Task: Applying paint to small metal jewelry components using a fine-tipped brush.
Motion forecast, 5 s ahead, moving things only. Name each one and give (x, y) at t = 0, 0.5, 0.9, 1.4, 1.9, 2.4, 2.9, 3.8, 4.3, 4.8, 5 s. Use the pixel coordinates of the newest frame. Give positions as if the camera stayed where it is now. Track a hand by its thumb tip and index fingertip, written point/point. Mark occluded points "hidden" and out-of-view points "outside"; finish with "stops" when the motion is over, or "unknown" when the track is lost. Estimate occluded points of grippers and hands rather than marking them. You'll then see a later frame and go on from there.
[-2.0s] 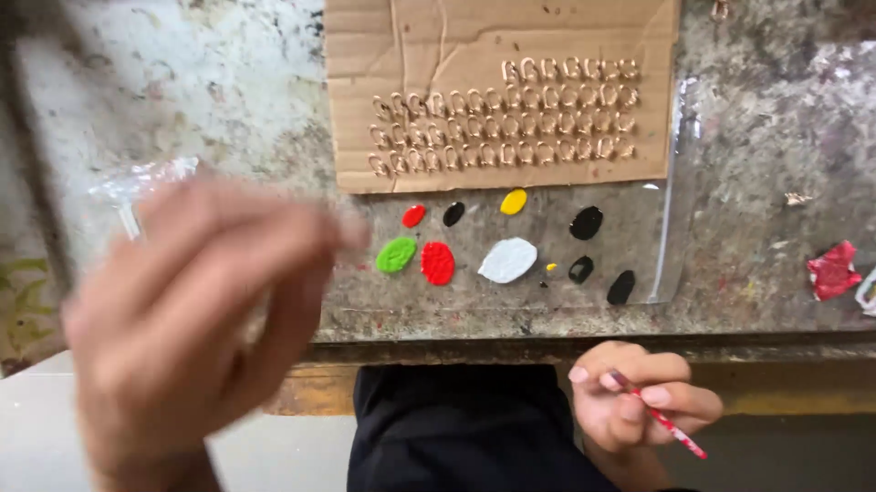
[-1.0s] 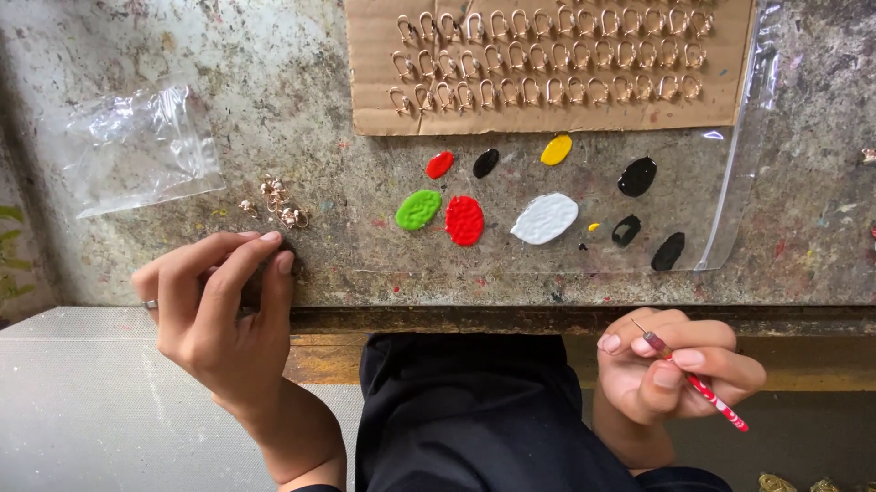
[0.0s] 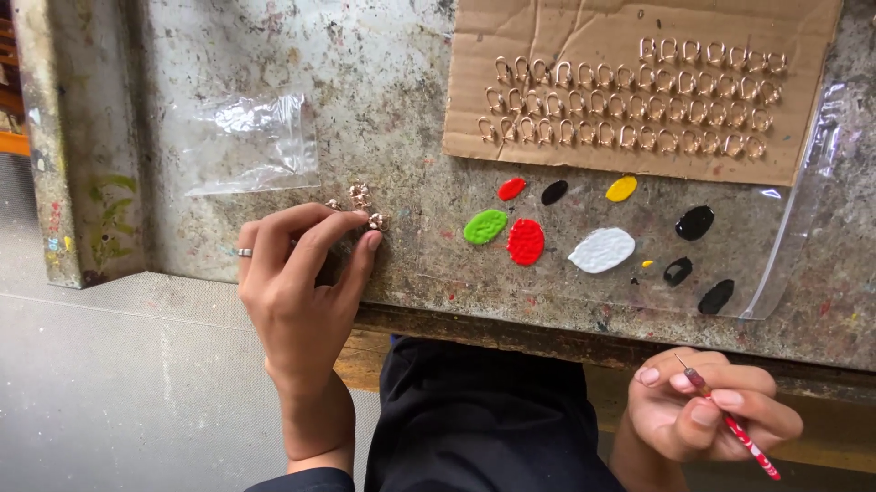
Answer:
red fine-tipped brush: (730, 421) (712, 425) (800, 363) (804, 379) (795, 376) (792, 377) (790, 376) (797, 385) (728, 415) (619, 390) (622, 389)
small rose-gold jewelry component: (376, 221) (390, 301) (500, 357) (505, 361) (488, 348) (495, 345) (497, 344) (499, 341) (513, 339) (521, 329) (518, 332)
left hand: (372, 223)/(358, 217) (369, 285)/(380, 309) (496, 347)/(498, 355) (502, 347)/(500, 360) (488, 344)/(482, 341) (491, 339)/(492, 339) (493, 339)/(491, 339) (498, 339)/(495, 339) (506, 340)/(504, 341) (498, 324)/(506, 330) (494, 323)/(503, 333)
right hand: (709, 401)/(730, 403) (682, 400)/(699, 403) (773, 337)/(787, 346) (781, 355)/(794, 366) (774, 353)/(784, 357) (772, 353)/(781, 361) (769, 353)/(781, 360) (777, 367)/(791, 373) (706, 417)/(703, 399) (583, 371)/(592, 376) (570, 366)/(587, 370)

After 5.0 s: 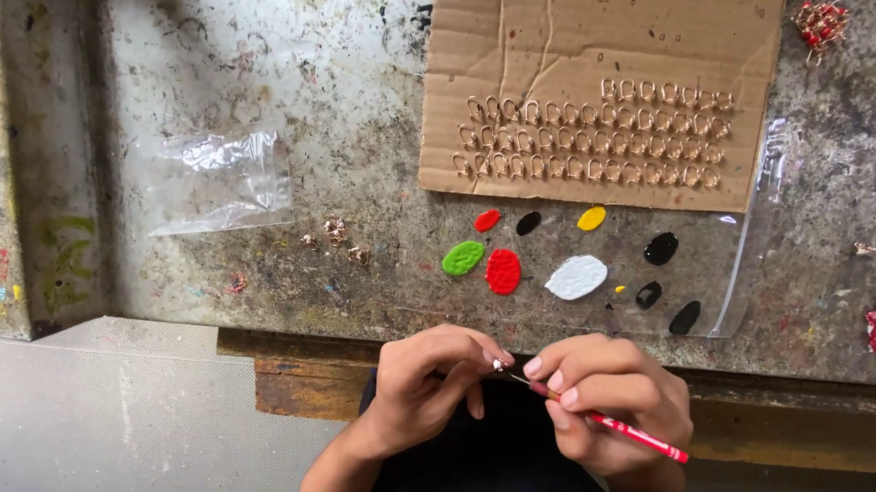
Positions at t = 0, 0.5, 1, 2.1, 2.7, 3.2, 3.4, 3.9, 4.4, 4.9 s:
red fine-tipped brush: (602, 420) (595, 417) (599, 421) (585, 406) (561, 411) (584, 415) (584, 422) (563, 413) (575, 417) (566, 417)
small rose-gold jewelry component: (498, 365) (491, 366) (496, 365) (493, 391) (501, 385) (510, 398) (509, 399) (502, 378) stops
left hand: (474, 357)/(484, 367) (480, 363)/(476, 361) (484, 362)/(483, 359) (480, 385)/(485, 385) (490, 382)/(493, 375) (498, 394)/(497, 382) (501, 399)/(497, 385) (491, 373)/(486, 371) (493, 380)/(482, 371) (489, 379)/(491, 373)
right hand: (551, 399)/(568, 402) (543, 399)/(558, 399) (552, 402)/(563, 402) (530, 400)/(532, 392) (517, 399)/(534, 407) (521, 400)/(566, 413) (521, 399)/(567, 419) (512, 388)/(545, 405) (517, 387)/(556, 410) (514, 385)/(549, 412)

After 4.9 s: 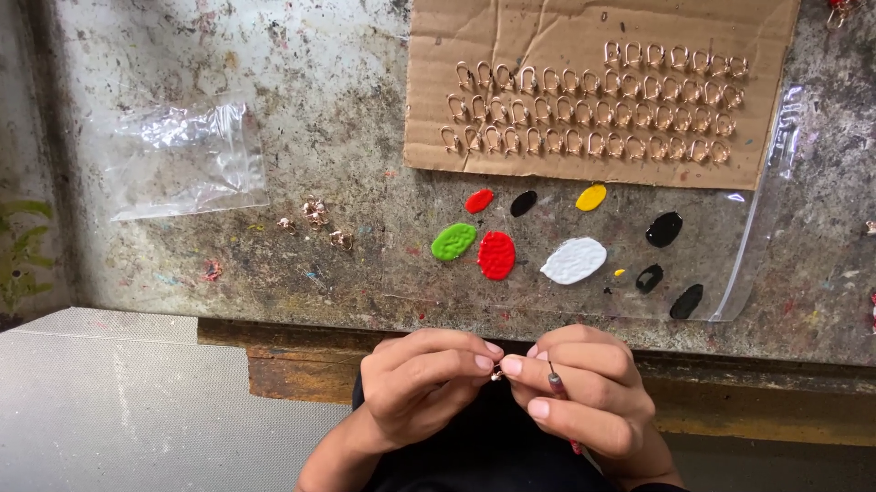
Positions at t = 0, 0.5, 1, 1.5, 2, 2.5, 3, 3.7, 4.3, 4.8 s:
red fine-tipped brush: (565, 410) (596, 439) (594, 410) (585, 409) stops
right hand: (510, 376)/(547, 405) (584, 443)/(567, 435) (544, 402)/(560, 397) (533, 396)/(551, 398) stops

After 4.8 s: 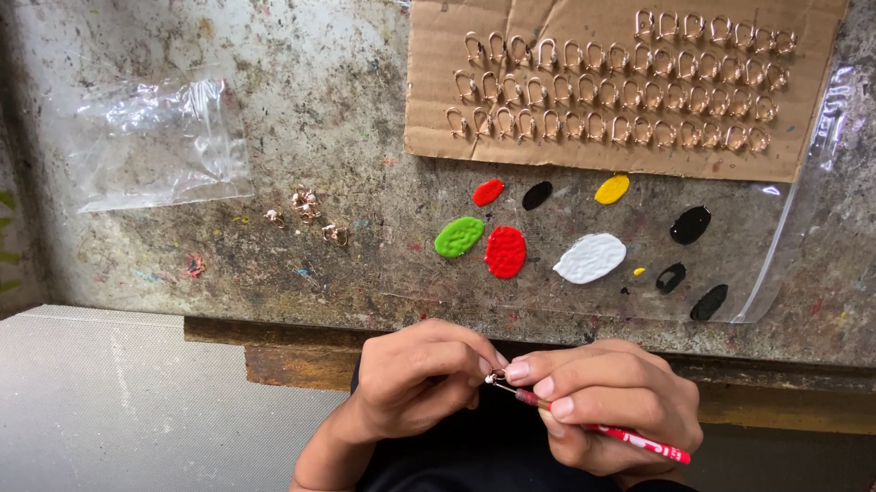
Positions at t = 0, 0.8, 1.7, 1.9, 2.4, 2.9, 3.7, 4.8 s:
red fine-tipped brush: (598, 426) (622, 439) (840, 375) (842, 379) (613, 454) (587, 430) stops
small rose-gold jewelry component: (493, 377) (494, 380) (472, 384) (485, 389) (480, 381) stops
left hand: (477, 366)/(484, 370) (479, 371)/(480, 373) (472, 374)/(460, 374) (488, 377)/(473, 379) (473, 371)/(472, 377) (470, 362)/(472, 361) stops
right hand: (542, 408)/(562, 413) (588, 427)/(601, 428) (797, 342)/(795, 338) (799, 347)/(798, 345) (572, 450)/(580, 438) (528, 406)/(545, 408) (529, 410)/(545, 409) (529, 416)/(546, 410)

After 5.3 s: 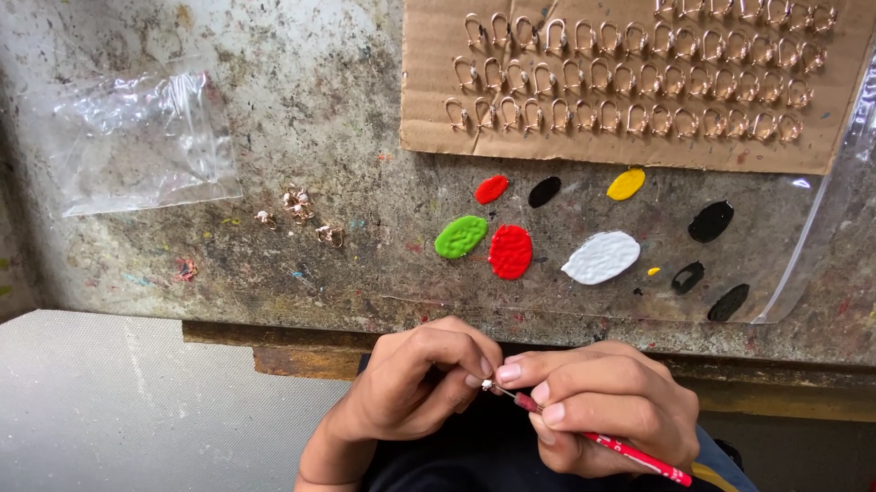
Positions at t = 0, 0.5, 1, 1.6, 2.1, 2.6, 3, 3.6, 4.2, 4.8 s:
red fine-tipped brush: (598, 437) (596, 436) (595, 438) (597, 438) (619, 458) outside (873, 396) outside (872, 464) (601, 434)
small rose-gold jewelry component: (489, 385) (487, 385) (486, 386) (488, 387) (494, 385) (489, 389) (494, 399) (509, 391) (493, 382) (483, 378)
left hand: (477, 368)/(477, 367) (475, 371)/(475, 369) (476, 370)/(476, 368) (478, 370)/(478, 371) (478, 374)/(479, 369) (485, 380)/(472, 380) (493, 397)/(482, 399) (502, 381)/(492, 386) (482, 366)/(478, 374) (471, 361)/(473, 367)
right hand: (535, 424)/(552, 419) (536, 422)/(551, 416) (535, 424)/(550, 416) (535, 424)/(553, 420) (571, 443)/(592, 439) (834, 386)/(849, 391) (821, 351)/(819, 356) (817, 349)/(815, 352) (795, 432)/(816, 425) (523, 398)/(538, 403)

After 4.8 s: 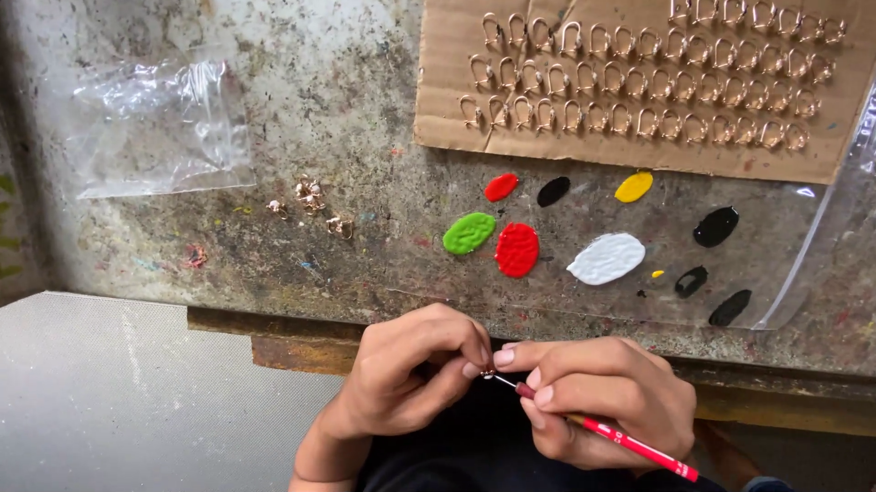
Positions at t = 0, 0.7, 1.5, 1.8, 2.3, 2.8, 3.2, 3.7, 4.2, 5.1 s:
red fine-tipped brush: (602, 430) (594, 424) (591, 425) (590, 425) (591, 426) (590, 428) (592, 429) (594, 430) (597, 432) (580, 423)

